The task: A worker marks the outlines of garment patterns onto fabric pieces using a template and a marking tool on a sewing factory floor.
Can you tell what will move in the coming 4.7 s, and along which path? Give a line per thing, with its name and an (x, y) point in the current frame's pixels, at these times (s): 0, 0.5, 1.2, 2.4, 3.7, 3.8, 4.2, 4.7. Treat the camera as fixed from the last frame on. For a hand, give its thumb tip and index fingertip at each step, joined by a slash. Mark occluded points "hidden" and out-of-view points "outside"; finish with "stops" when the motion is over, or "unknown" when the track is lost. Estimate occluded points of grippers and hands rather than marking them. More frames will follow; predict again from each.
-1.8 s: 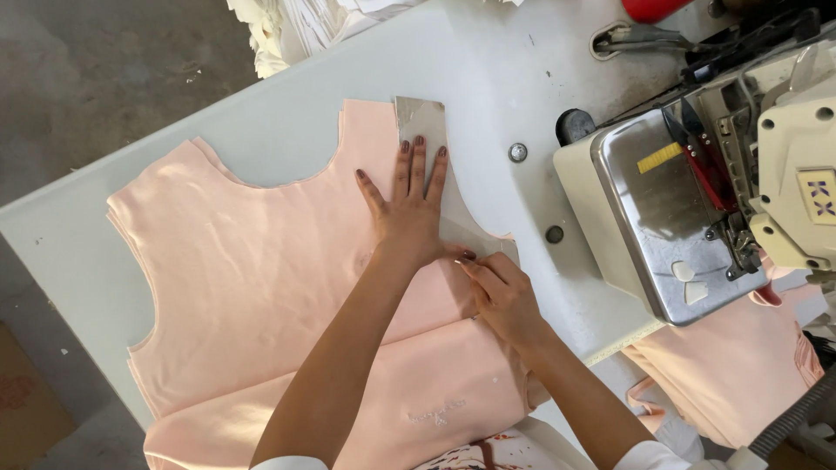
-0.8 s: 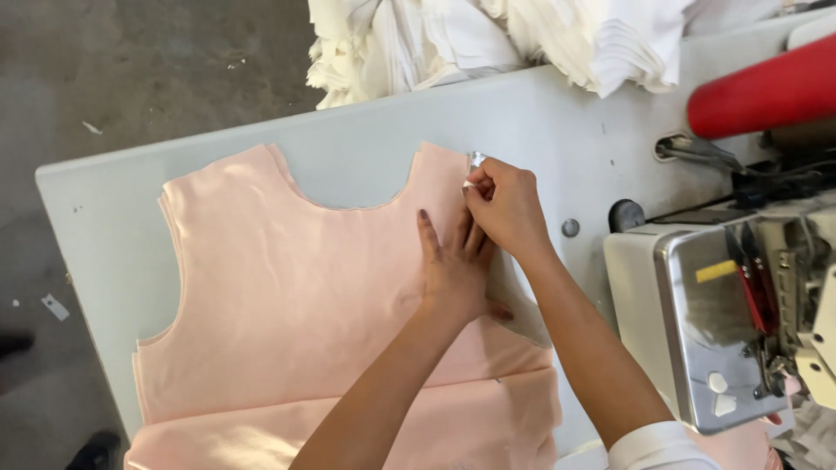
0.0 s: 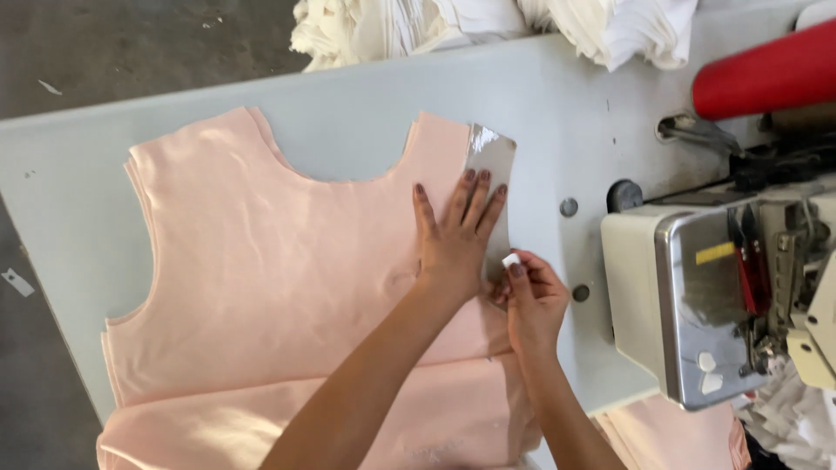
curved white and grey card template: (496, 235) (496, 235) (496, 235) (190, 279) (140, 288) (147, 283) (206, 265) (180, 268)
small white tailor's chalk: (511, 261) (469, 248) (553, 297) hidden hidden hidden hidden (221, 197)
left hand: (489, 292)/(499, 192) (466, 229)/(489, 192) (461, 260)/(473, 199) (135, 347)/(88, 291) (208, 414)/(149, 366) (210, 416)/(154, 364) (207, 303)/(198, 204) (197, 300)/(204, 207)
right hand: (513, 267)/(513, 255) (476, 255)/(474, 243) (566, 294)/(560, 285) (221, 315)/(225, 346) (195, 281)/(218, 311) (209, 275)/(231, 302) (250, 271)/(269, 285) (225, 199)/(223, 178)

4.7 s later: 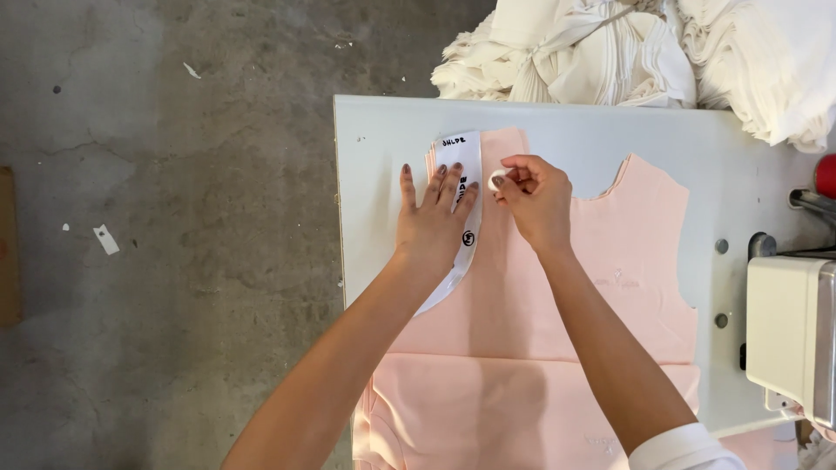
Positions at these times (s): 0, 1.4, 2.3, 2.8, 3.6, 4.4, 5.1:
curved white and grey card template: (465, 232) (465, 232) (465, 232) (432, 187) (381, 164) (393, 163) (393, 163)
small white tailor's chalk: (496, 180) (482, 228) (559, 285) (603, 318) hidden hidden hidden
pink fabric bodice panel: (542, 287) (542, 287) (542, 287) (542, 287) (528, 287) (568, 269) (678, 328)
left hand: (437, 262)/(469, 186) (445, 230)/(471, 182) (436, 234)/(470, 179) (408, 229)/(424, 139) (453, 161)/(446, 131) (481, 143)/(470, 146) (509, 333)/(515, 344)
right hand: (502, 182)/(503, 165) (490, 233)/(484, 237) (403, 331)/(414, 339) (609, 317)/(608, 310) (663, 191)/(671, 192) (689, 177)/(693, 184) (820, 350)/(815, 356)

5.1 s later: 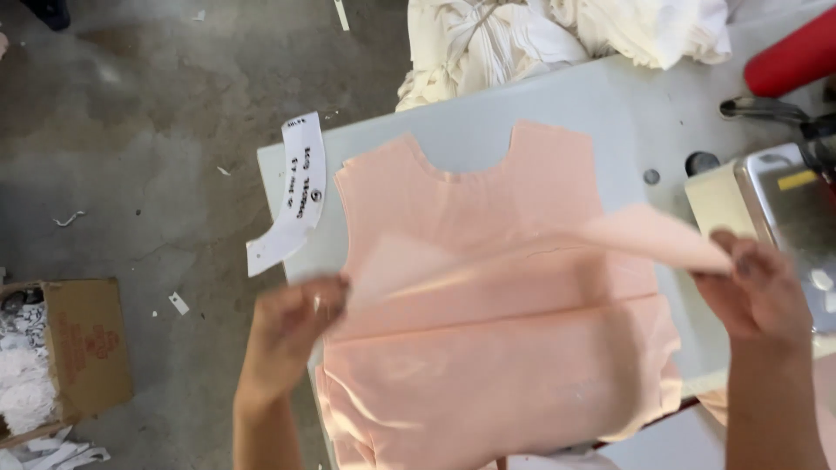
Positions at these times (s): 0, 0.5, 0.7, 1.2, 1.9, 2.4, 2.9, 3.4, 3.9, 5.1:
curved white and grey card template: (300, 198) (300, 198) (300, 198) (288, 185) (396, 229) (520, 224) (520, 219) (519, 217) stops
pink fabric bodice panel: (503, 268) (506, 400) (507, 401) (500, 360) stops
left hand: (341, 301)/(341, 308) (427, 447)/(416, 448) (447, 444)/(452, 412) (284, 198)/(264, 203) (400, 257)/(410, 263) (533, 213)/(501, 163) (535, 216)/(524, 157) (534, 212)/(519, 155) (533, 211)/(522, 155) (539, 208)/(524, 153)
right hand: (733, 265)/(736, 273) (643, 405)/(640, 409) (580, 367)/(578, 345) unknown

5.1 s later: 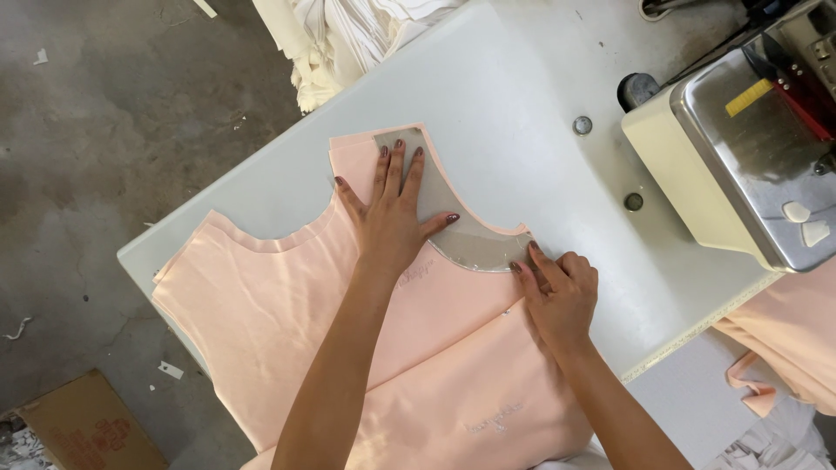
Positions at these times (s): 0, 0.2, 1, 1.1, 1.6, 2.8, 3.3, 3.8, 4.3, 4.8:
small white tailor's chalk: hidden hidden (515, 257) (515, 258) (490, 272) (390, 179) (364, 130) (482, 217) (426, 236) (459, 273)
left hand: (453, 214)/(417, 154) (455, 219)/(417, 155) (462, 245)/(419, 168) (473, 257)/(421, 169) (479, 265)/(421, 168) (482, 262)/(440, 187) (464, 246)/(429, 177) (466, 244)/(431, 176) (418, 206)/(413, 155) (432, 207)/(420, 153)
right hand: (523, 264)/(533, 248) (522, 263)/(533, 247) (506, 267)/(510, 249) (504, 266)/(513, 251) (504, 274)/(492, 267) (393, 171)/(388, 169) (372, 120)/(368, 122) (492, 211)/(492, 208) (440, 234)/(431, 233) (469, 269)/(462, 273)

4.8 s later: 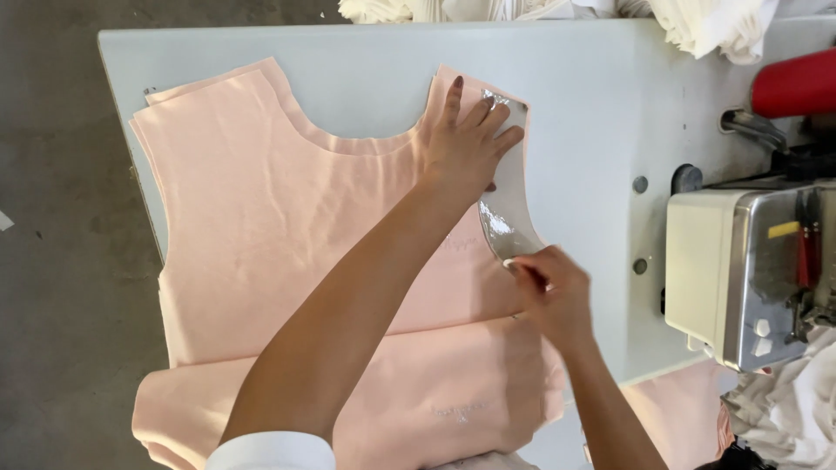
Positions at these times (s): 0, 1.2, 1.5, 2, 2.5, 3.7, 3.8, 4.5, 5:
curved white and grey card template: (504, 205) (356, 214) (261, 234) (257, 231) (311, 210) (298, 214) (298, 215) (304, 206) (302, 229)
left hand: (490, 189)/(509, 134) (187, 294)/(116, 254) (310, 347)/(247, 313) (320, 346)/(248, 309) (358, 329)/(295, 286) (350, 333)/(284, 289) (349, 333)/(284, 290) (308, 293)/(282, 227) (311, 268)/(296, 141)
right hand: (520, 264)/(514, 265) (394, 242)/(389, 247) (289, 265)/(305, 285) (408, 211)/(433, 174) (497, 182)/(515, 152) (309, 213)/(300, 159) (309, 213)/(300, 162) (308, 211)/(302, 159) (315, 214)/(312, 165)

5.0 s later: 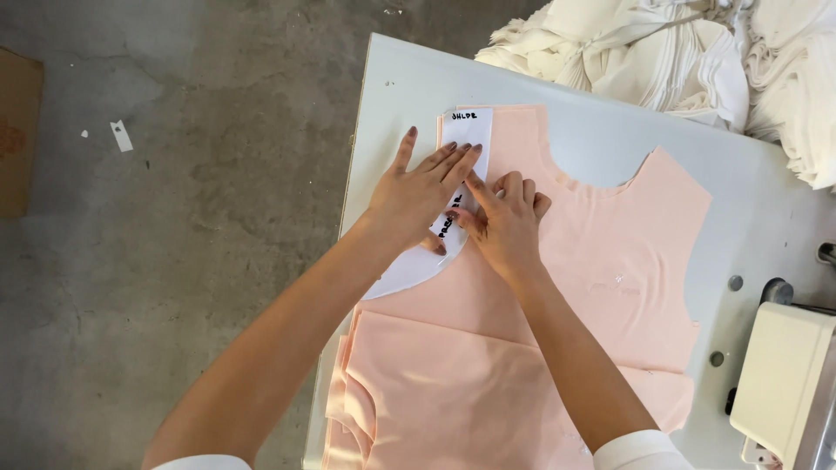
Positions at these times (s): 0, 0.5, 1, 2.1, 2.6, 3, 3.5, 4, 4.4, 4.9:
curved white and grey card template: (447, 219) (448, 220) (450, 211) (450, 211) (450, 211) (450, 211) (453, 199) stops
small white tailor's chalk: hidden hidden (499, 151) (499, 164) (476, 209) (466, 252) (482, 230) (486, 221) (481, 227) hidden
left hand: (436, 256)/(476, 147) (437, 255)/(477, 150) (431, 250)/(472, 160) (430, 250)/(472, 159) (433, 254)/(475, 160) (430, 251)/(474, 159) (423, 244)/(464, 173) (407, 255)/(457, 186) (410, 258)/(463, 186) (409, 241)/(463, 187)
right hand: (454, 211)/(465, 171) (454, 212)/(466, 172) (502, 161)/(496, 147) (512, 168)/(505, 159) (492, 217)/(481, 217) (480, 254)/(470, 250) (487, 229)/(480, 230) (488, 223)/(479, 223) (490, 235)/(471, 232) (438, 267)/(409, 276)

